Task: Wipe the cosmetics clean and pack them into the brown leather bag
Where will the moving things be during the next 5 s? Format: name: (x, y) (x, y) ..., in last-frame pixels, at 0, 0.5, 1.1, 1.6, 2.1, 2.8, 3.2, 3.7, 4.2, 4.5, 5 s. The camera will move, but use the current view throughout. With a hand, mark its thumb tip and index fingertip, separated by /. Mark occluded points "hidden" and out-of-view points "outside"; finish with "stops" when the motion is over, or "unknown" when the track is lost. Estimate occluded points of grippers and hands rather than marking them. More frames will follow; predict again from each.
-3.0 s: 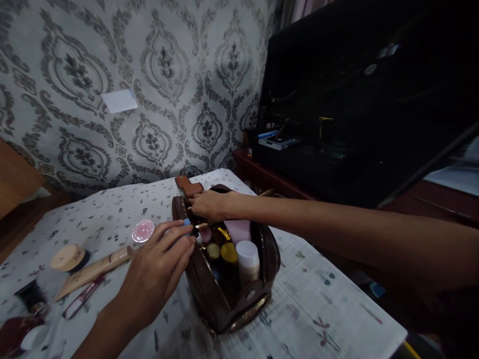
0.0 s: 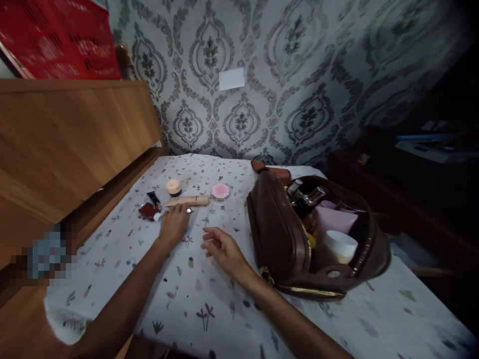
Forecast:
blue cleaning cloth: hidden (203, 243) (198, 226) (221, 247) (201, 231) (207, 232) (208, 236) (202, 236) (204, 239) (201, 237) (200, 238)
dark red lip gloss tube: (198, 224) (212, 238) (218, 239) (225, 243) (214, 237) (217, 237) (217, 239) (216, 237) (215, 240) stops
left hand: (188, 212)/(188, 209) (206, 220)/(209, 225) (199, 226)/(196, 212) (215, 243)/(226, 242) (195, 229)/(205, 229) (202, 231)/(210, 228) (204, 236)/(212, 235) (201, 234)/(208, 231) (204, 237)/(209, 236) (201, 234)/(205, 235) (199, 236)/(205, 237)
right hand: (205, 243)/(201, 232) (206, 246)/(207, 226) (219, 243)/(215, 235) (221, 245)/(217, 241) (217, 244)/(216, 240) (219, 244)/(217, 239) (219, 245)/(217, 239) (217, 244)/(219, 242) (215, 246)/(215, 241) stops

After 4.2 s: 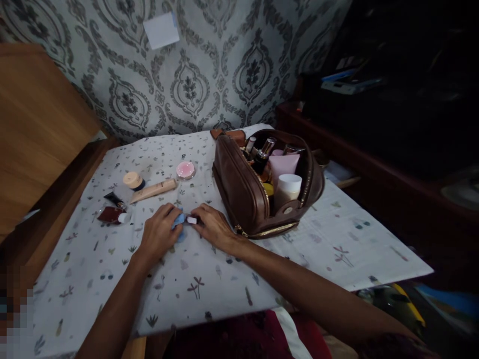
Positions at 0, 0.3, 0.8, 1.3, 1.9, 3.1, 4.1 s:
blue cleaning cloth: (179, 222) (175, 221) (174, 222) (183, 226) (165, 226) (169, 218) (238, 182)
dark red lip gloss tube: (191, 219) (189, 219) (190, 221) (194, 223) (185, 226) (186, 222) (337, 118)
left hand: (178, 221)/(183, 217) (174, 219)/(179, 218) (173, 222)/(179, 220) (179, 227)/(189, 223) (167, 222)/(171, 221) (172, 206)/(170, 208) (236, 191)/(260, 175)
right hand: (192, 224)/(191, 220) (190, 224)/(194, 222) (191, 227)/(191, 222) (191, 229)/(192, 225) (190, 229)/(189, 225) (187, 230)/(184, 222) (324, 125)/(314, 134)

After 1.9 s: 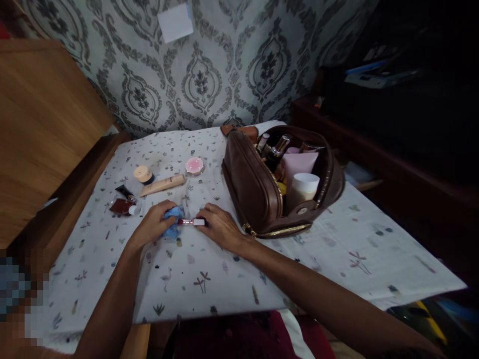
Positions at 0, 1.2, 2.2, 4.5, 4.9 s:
blue cleaning cloth: (174, 220) (178, 213) (251, 179) (254, 181) (238, 199)
dark red lip gloss tube: (193, 221) (194, 217) (371, 111) hidden hidden
left hand: (175, 216)/(179, 216) (182, 201)/(179, 202) (248, 188)/(275, 172) (249, 190)/(281, 173) (234, 200)/(250, 180)
right hand: (198, 225)/(196, 220) (195, 226)/(192, 217) (356, 118)/(342, 128) (272, 112)/(281, 128) (335, 146)/(320, 163)

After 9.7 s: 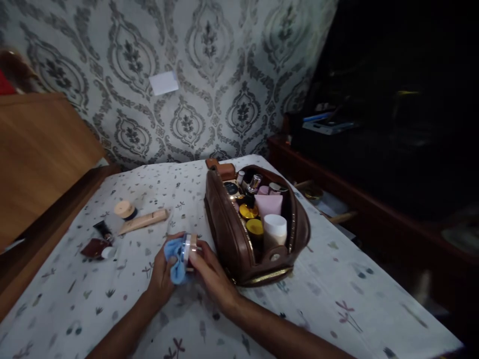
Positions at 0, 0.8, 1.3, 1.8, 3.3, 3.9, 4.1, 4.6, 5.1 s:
blue cleaning cloth: (176, 259) (167, 242) (188, 218) (219, 229) (214, 229) (216, 230) (215, 231) (214, 236) (215, 236)
round pink-lidded powder jar: (191, 252) (178, 261) (193, 246) (237, 173) (229, 209) (229, 208) (228, 207) (232, 208) (237, 208)
left hand: (175, 251)/(183, 239) (174, 245)/(171, 228) (199, 222)/(204, 202) (204, 226)/(241, 214) (201, 229)/(233, 218) (202, 230)/(233, 218) stops
right hand: (188, 249)/(184, 246) (173, 280)/(180, 236) (201, 277)/(202, 219) (240, 177)/(243, 163) (245, 209)/(244, 210) (243, 208)/(244, 212) (240, 208)/(241, 213) (249, 210)/(247, 217) (242, 211)/(236, 214)

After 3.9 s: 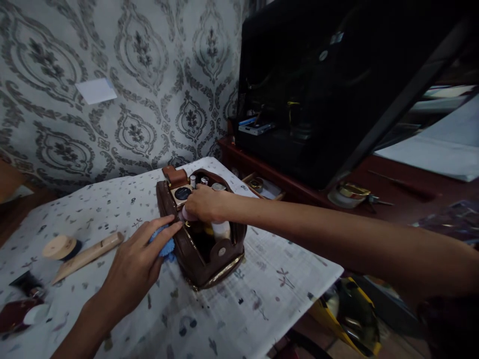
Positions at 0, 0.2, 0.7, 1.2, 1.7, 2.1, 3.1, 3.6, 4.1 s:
blue cleaning cloth: (164, 242) (163, 243) (162, 249) (164, 249) (164, 250) (156, 257) (53, 277) (45, 292) hidden
left hand: (150, 247)/(180, 225) (152, 246)/(180, 225) (151, 249)/(179, 224) (153, 248)/(181, 224) (153, 250)/(181, 224) (147, 257)/(165, 229) (46, 281)/(49, 268) (62, 265)/(34, 290) unknown
right hand: (194, 212)/(197, 215) (192, 212)/(195, 216) (197, 213)/(198, 219) (191, 215)/(188, 219) (199, 204)/(204, 210) (200, 278)/(209, 289) (126, 314)/(119, 322) (130, 319)/(123, 320) (124, 310)/(120, 308)

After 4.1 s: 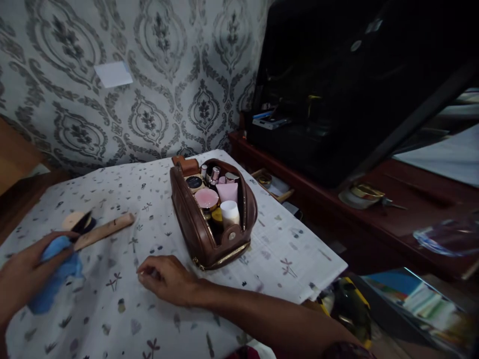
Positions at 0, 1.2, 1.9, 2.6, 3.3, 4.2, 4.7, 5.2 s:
blue cleaning cloth: hidden (117, 261) (115, 261) (121, 264) (143, 272) (140, 277) (139, 279) hidden
small black cosmetic tube: hidden (142, 264) (147, 261) (146, 254) (154, 285) (150, 295) (147, 300) (170, 288)
right hand: (138, 279)/(134, 277) (134, 279)/(144, 260) (149, 248)/(152, 264) (142, 267)/(147, 249) (169, 305)/(156, 291) unknown

